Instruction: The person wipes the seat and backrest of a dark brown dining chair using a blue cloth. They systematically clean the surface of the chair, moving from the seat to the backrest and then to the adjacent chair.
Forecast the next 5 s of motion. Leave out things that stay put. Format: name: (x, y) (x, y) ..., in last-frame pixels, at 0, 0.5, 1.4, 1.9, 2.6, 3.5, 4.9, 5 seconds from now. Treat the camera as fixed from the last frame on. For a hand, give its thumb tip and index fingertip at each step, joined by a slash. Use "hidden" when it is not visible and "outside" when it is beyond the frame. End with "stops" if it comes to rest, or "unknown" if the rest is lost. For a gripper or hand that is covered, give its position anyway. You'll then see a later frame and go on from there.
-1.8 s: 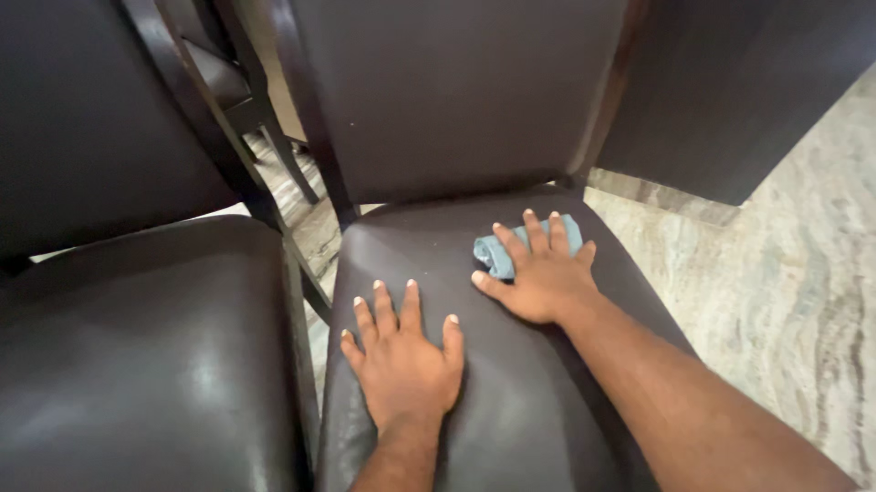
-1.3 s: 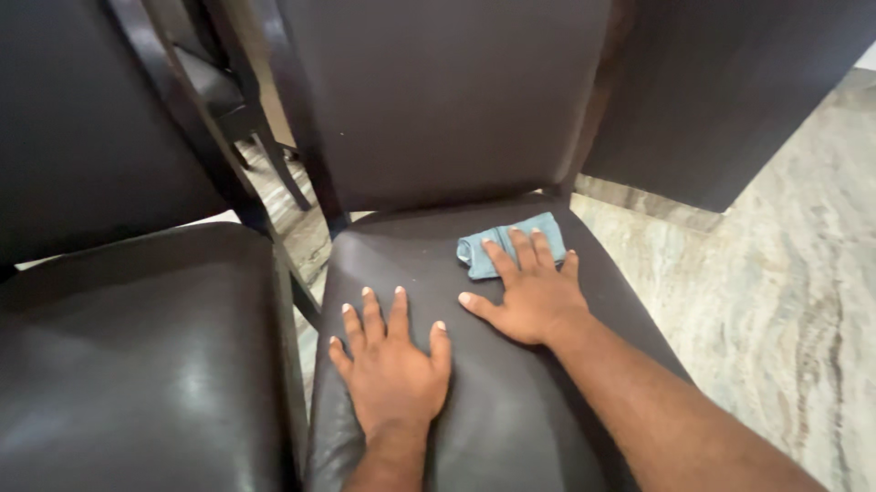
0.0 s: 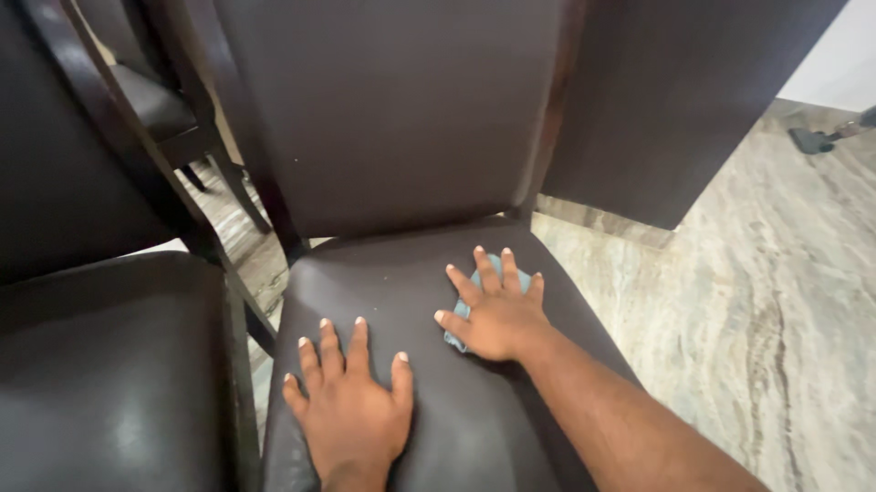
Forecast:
blue cloth: (486, 301) (477, 288) (518, 248) (548, 287) (556, 327) (534, 310) (527, 327) (526, 331)
right hand: (441, 320)/(454, 268) (442, 304)/(450, 260) (502, 235)/(531, 222) (537, 274)/(562, 264) (534, 325)/(569, 284) (514, 307)/(542, 265) (499, 346)/(522, 288) (496, 352)/(517, 289)

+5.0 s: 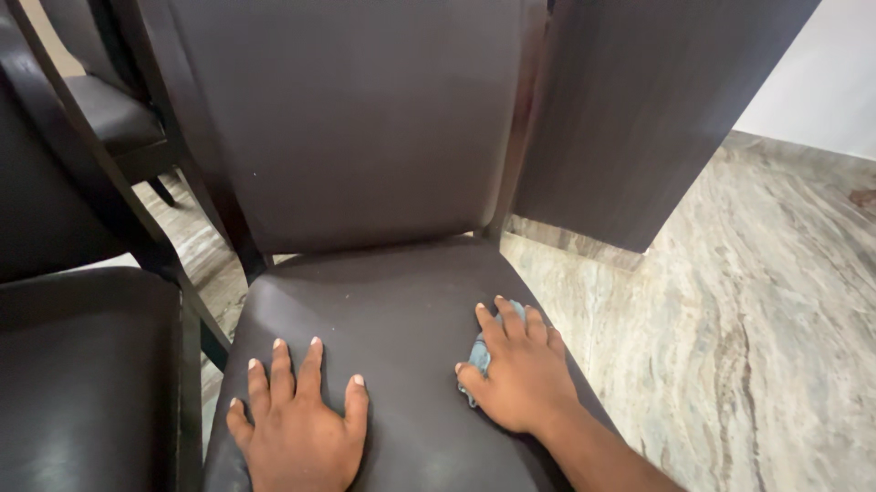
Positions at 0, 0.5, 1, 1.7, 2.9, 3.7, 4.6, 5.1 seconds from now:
blue cloth: (494, 350) (477, 290) (505, 337) (486, 277) (531, 316) (498, 351) (508, 404) (508, 404)
left hand: (355, 385)/(309, 339) (352, 381)/(308, 336) (357, 382)/(312, 341) (358, 387)/(312, 345) (362, 376)/(317, 334) (356, 370)/(313, 329) (362, 364)/(319, 328) (362, 362)/(320, 328)
right hand: (463, 371)/(486, 307) (449, 305)/(470, 257) (479, 355)/(491, 299) (470, 278)/(485, 237) (518, 314)/(547, 295) (466, 373)/(471, 307) (516, 428)/(549, 338) (528, 411)/(557, 347)

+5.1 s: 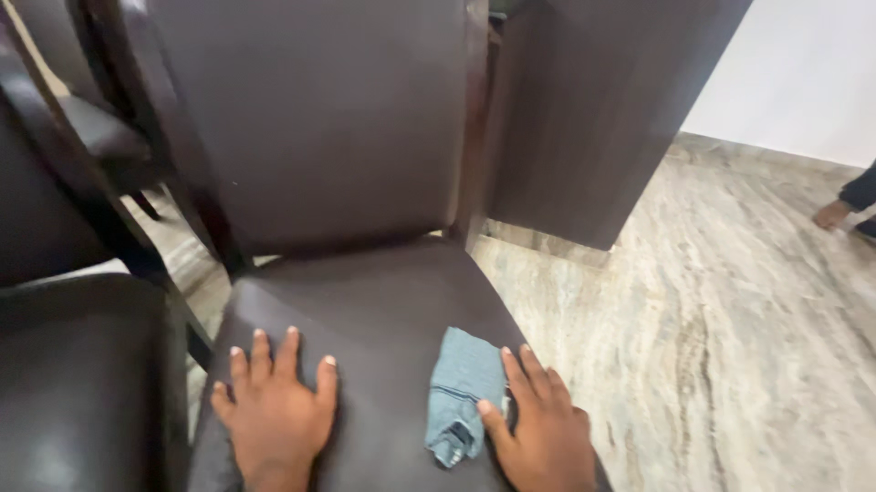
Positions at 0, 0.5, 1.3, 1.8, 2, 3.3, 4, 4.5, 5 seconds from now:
blue cloth: (464, 394) (464, 394) (456, 373) (457, 374) (456, 347) (230, 371) (392, 379) (423, 344) (441, 397)
left hand: (326, 364)/(285, 333) (432, 416)/(425, 354) (491, 393)/(475, 339) (494, 398)/(481, 339) (494, 363)/(480, 312) (273, 364)/(236, 339) (444, 398)/(413, 344) (466, 360)/(446, 310) (489, 432)/(466, 365)
right hand: (481, 403)/(508, 343) (493, 424)/(524, 368) (509, 422)/(521, 375) (511, 423)/(526, 372) (507, 422)/(523, 371) (507, 427)/(522, 368) (504, 424)/(517, 368) stops

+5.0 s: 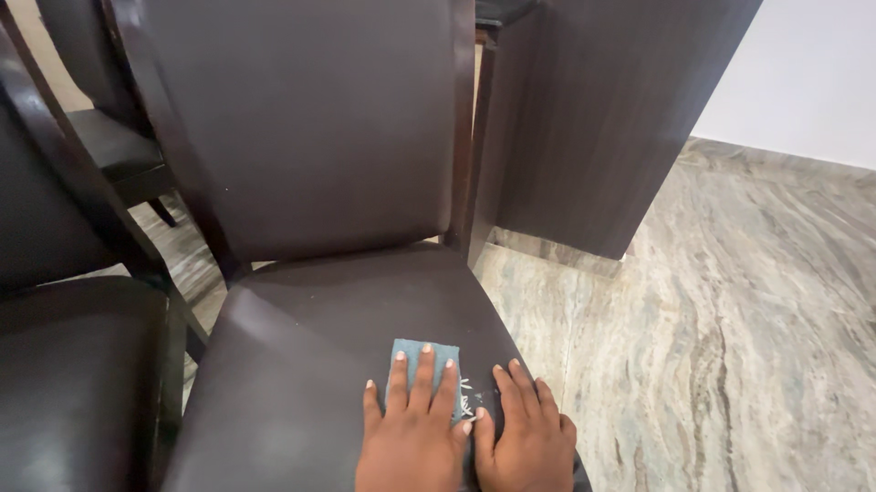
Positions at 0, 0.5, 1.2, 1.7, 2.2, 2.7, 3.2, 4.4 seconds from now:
blue cloth: (423, 388) (431, 347) (444, 358) (465, 348) (478, 367) (478, 367) (469, 350) (478, 322)
left hand: (464, 425)/(446, 358) (472, 369)/(457, 316) (485, 369)/(464, 335) (495, 340)/(483, 332) (385, 434)/(358, 371) (361, 420)/(315, 372) (360, 422)/(315, 374) (349, 413)/(305, 374)
right hand: (483, 414)/(500, 365) (478, 420)/(494, 365) (474, 420)/(503, 359) (464, 414)/(516, 358) (473, 405)/(510, 371) (469, 407)/(508, 361) (448, 352)/(461, 308) (469, 309)/(485, 281)

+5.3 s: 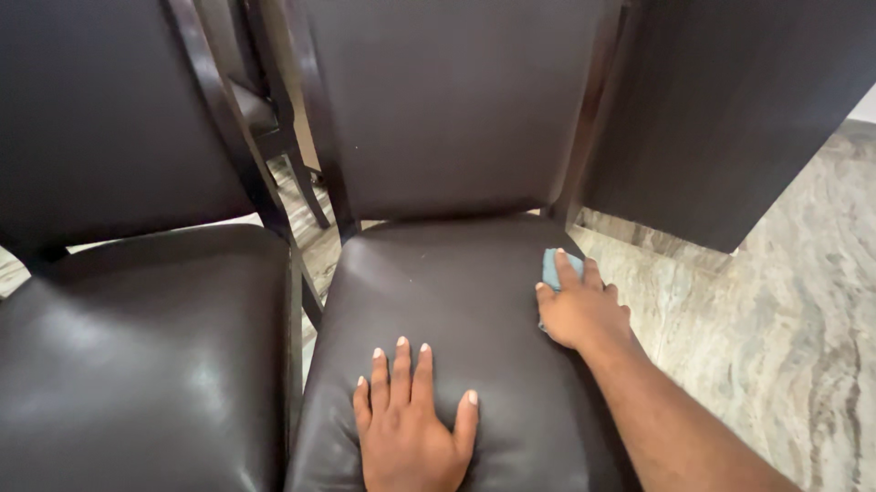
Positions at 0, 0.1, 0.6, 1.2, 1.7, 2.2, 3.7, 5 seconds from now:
blue cloth: (563, 284) (554, 280) (550, 365) (565, 318) (552, 335) (481, 347) (441, 289) (477, 355)
left hand: (467, 394)/(419, 347) (468, 400)/(420, 347) (468, 397)/(419, 350) (460, 418)/(416, 362) (462, 424)/(418, 369) (540, 392)/(519, 322) (545, 354)/(507, 289) (430, 302)/(430, 274)
right hand: (541, 287)/(563, 252) (533, 284)/(554, 249) (551, 390)/(532, 332) (543, 351)/(553, 283) (537, 384)/(571, 323) (524, 395)/(537, 331) (547, 400)/(564, 336) (502, 351)/(492, 336)

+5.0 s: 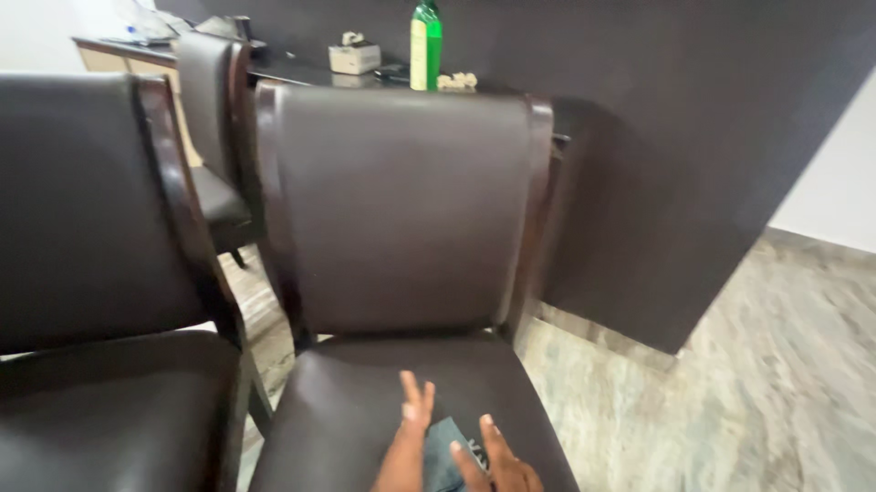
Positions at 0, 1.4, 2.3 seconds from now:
blue cloth: (449, 458) (463, 371) (468, 350)
left hand: (409, 406)/(408, 376) (389, 424)/(367, 389) (393, 429)/(368, 390)
right hand: (472, 453)/(463, 439) (445, 404)/(457, 352) (440, 362)/(468, 333)

